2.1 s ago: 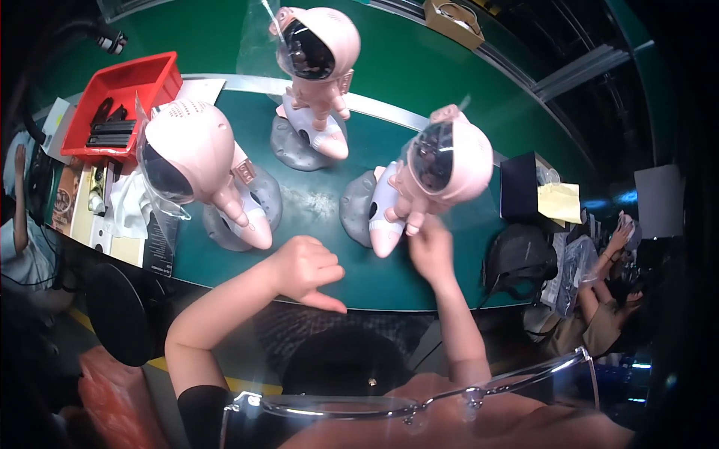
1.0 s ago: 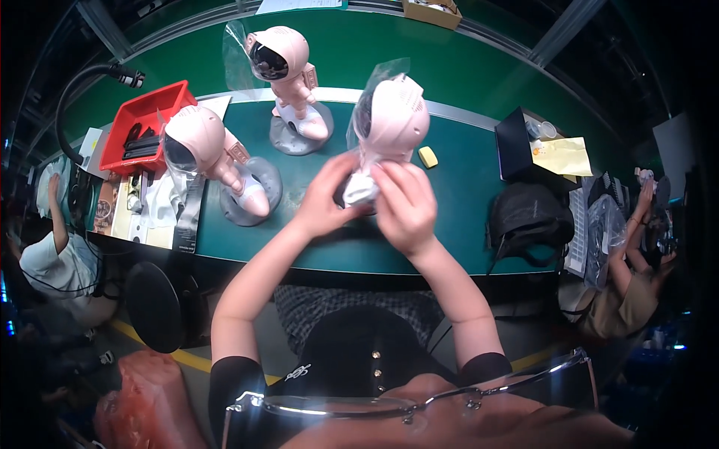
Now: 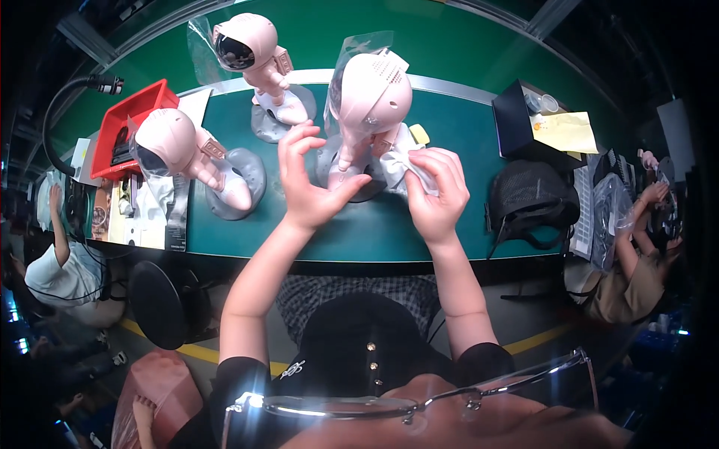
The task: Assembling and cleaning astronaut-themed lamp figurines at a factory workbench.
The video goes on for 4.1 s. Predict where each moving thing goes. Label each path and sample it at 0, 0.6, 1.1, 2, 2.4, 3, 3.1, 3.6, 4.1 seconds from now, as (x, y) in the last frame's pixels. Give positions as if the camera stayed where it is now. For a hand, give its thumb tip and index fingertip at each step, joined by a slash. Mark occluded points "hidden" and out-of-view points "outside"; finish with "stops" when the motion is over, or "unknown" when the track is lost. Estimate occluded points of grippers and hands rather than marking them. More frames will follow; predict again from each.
pink astronaut lamp figurine: (362, 126) (362, 126) (362, 126) (359, 131) (361, 130) (377, 132) (374, 128) (344, 124) (337, 151)
white cleaning cloth: (402, 163) (420, 162) (433, 162) (454, 170) (446, 173) (441, 183) (443, 183) (439, 181) (440, 150)
left hand: (365, 175)/(326, 140) (306, 143)/(300, 142) (340, 171)/(312, 125) (356, 189)/(333, 126) (351, 186)/(331, 133) (386, 120)/(402, 126) (390, 119)/(410, 126) (382, 139)/(385, 118) (354, 181)/(360, 128)
right hand: (411, 171)/(416, 159) (343, 170)/(344, 144) (424, 157)/(432, 145) (440, 176)/(463, 163) (430, 178)/(452, 181) (428, 178)/(444, 179) (431, 176)/(445, 176) (432, 174)/(443, 173) (441, 152)/(444, 139)

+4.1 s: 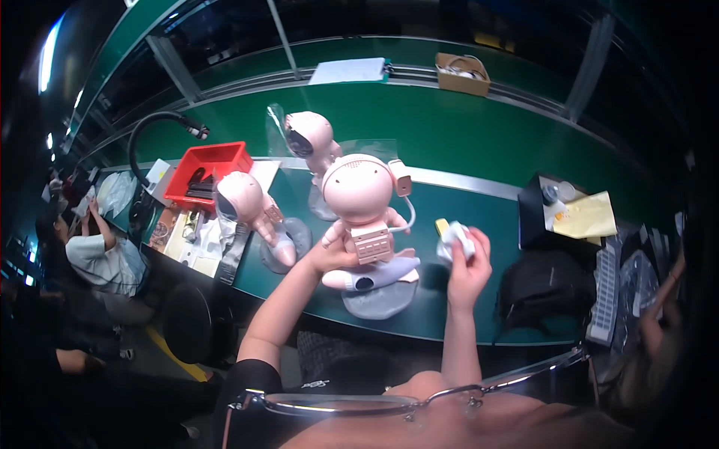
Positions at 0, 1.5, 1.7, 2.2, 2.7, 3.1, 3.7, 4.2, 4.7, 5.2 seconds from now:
pink astronaut lamp figurine: (367, 233) (362, 235) (377, 232) (400, 238) (390, 241) (391, 246) (388, 256) (383, 247) stops
white cleaning cloth: (455, 241) (452, 258) (468, 261) stops
left hand: (379, 260)/(391, 218) (374, 245)/(382, 225) (389, 251)/(386, 229) (407, 257)/(397, 223) (408, 259)/(397, 216) (407, 264)/(393, 221) (403, 266)/(389, 232) (401, 264)/(385, 223) (397, 258)/(384, 224) (402, 266)/(388, 222)
right hand: (457, 243)/(461, 231) (461, 263)/(453, 252) (439, 257)/(460, 214) (398, 234)/(443, 187) (480, 213)/(486, 176) (507, 209)/(483, 183) (507, 221)/(470, 196) (494, 215)/(461, 186) (489, 210)/(460, 186) (458, 218)/(459, 186)

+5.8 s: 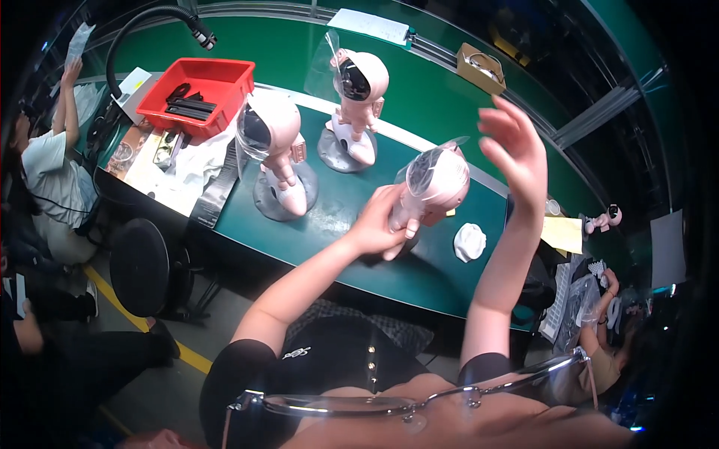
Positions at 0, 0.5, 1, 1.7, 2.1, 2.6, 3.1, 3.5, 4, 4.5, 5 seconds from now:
pink astronaut lamp figurine: (416, 204) (413, 207) (413, 207) (413, 207) (413, 207) (413, 207) (413, 207) (413, 207) (413, 207) (412, 207) (427, 221)
left hand: (412, 232)/(412, 183) (372, 158)/(345, 122) (375, 168)/(349, 130) (381, 178)/(363, 139) (362, 197)/(363, 184) (360, 196)/(358, 181) (357, 196)/(352, 178) (358, 198)/(354, 180) (327, 232)/(313, 210) (308, 198)/(271, 166) (293, 204)/(271, 153)
right hand: (482, 145)/(493, 99) (366, 86)/(363, 56) (395, 38)/(371, 51) (376, 95)/(353, 32) (295, 143)/(269, 92) (299, 81)/(295, 70) (304, 87)/(296, 68) (325, 135)/(261, 97) (498, 167)/(511, 143) (398, 234)/(407, 216) (392, 226)/(417, 198)

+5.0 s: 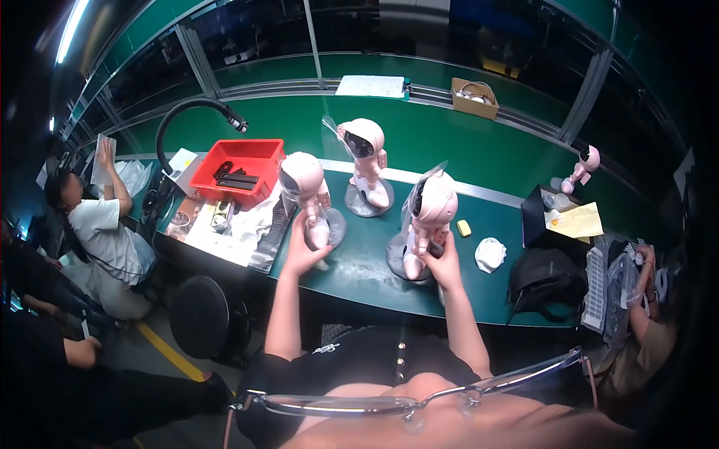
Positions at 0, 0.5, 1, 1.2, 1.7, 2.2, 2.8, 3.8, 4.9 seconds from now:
pink astronaut lamp figurine: (425, 230) (413, 223) (448, 126) (444, 119) (325, 100) stops
pink astronaut lamp figurine: (581, 172) (581, 172) (581, 172) (581, 172) (581, 172) (560, 155) (518, 136) (423, 218) (425, 214)
white cleaning cloth: (490, 255) (490, 255) (490, 255) (490, 255) (490, 255) (490, 255) (490, 255) (490, 255) (443, 182)
left hand: (332, 249)/(308, 210) (319, 221)/(303, 203) (328, 219)/(311, 206) (320, 223)/(306, 211) (316, 222)/(303, 207) (310, 237)/(287, 209) (371, 256)/(351, 228) (426, 257)/(412, 223) (437, 252)/(419, 214)
right hand: (416, 252)/(435, 226) (408, 237)/(429, 216) (448, 138)/(455, 119) (437, 131)/(443, 119) (460, 143)/(471, 129) (541, 154)/(563, 169) (503, 149)/(495, 142) (476, 251)/(488, 226) (452, 190)/(444, 193)

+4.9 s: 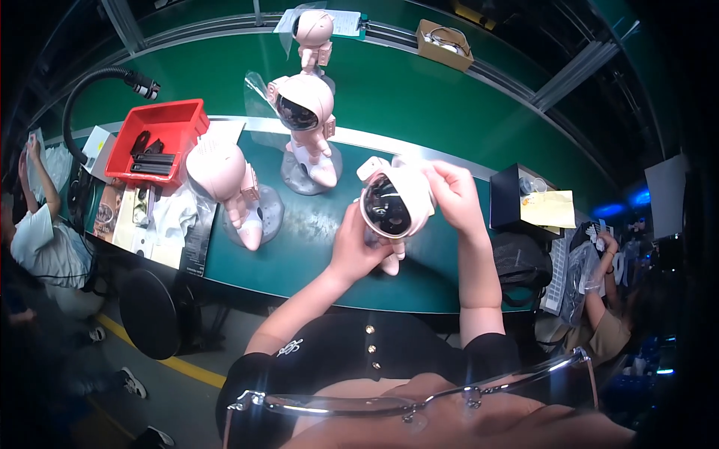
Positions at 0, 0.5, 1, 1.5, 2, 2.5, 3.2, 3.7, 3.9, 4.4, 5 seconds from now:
pink astronaut lamp figurine: (390, 217) (386, 218) (390, 217) (389, 215) (390, 214) (382, 217) (382, 218) (400, 212) (407, 210) (394, 208) (392, 207)
white cleaning cloth: (413, 166) (445, 219) (443, 219) (441, 219) (443, 219) (446, 219) (443, 222) (469, 234) (469, 234) hidden hidden
small yellow sponge block: (426, 206) (426, 206) (426, 206) (426, 206) (426, 206) (426, 206) (426, 206) (426, 206) (427, 195) (420, 203) (415, 175)
left hand: (397, 243)/(376, 198) (396, 270)/(344, 186) (408, 235)/(349, 152) (413, 237)/(350, 156) (412, 235)/(345, 150) (350, 256)/(302, 188) (386, 255)/(362, 205) (388, 251)/(359, 177) (403, 252)/(360, 151) (401, 236)/(387, 163) (407, 234)/(395, 163)
right hand: (423, 176)/(411, 175) (449, 214)/(446, 206) stops

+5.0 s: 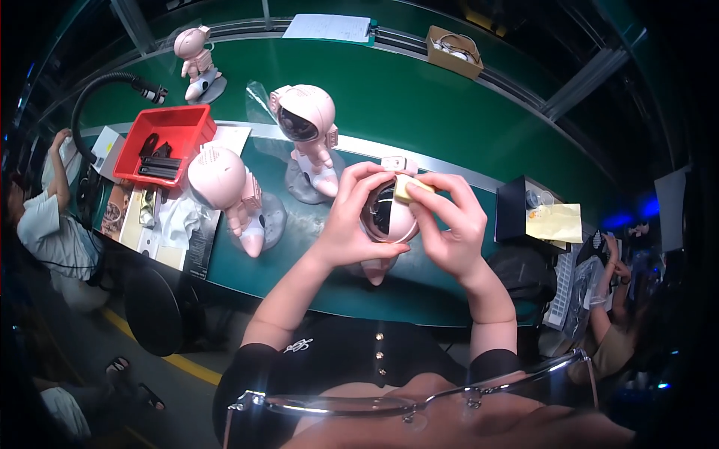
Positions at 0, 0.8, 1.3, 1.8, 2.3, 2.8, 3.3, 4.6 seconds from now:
small yellow sponge block: (412, 189) (413, 197) (405, 192) (402, 183) (422, 192) (422, 186) (415, 177) (429, 186)
right hand: (418, 210)/(412, 191) (419, 215)/(410, 197) (415, 211)/(404, 193) (414, 200)/(406, 180) (430, 205)/(425, 188) (434, 209)/(423, 182) (434, 211)/(420, 180) (444, 204)/(441, 183)

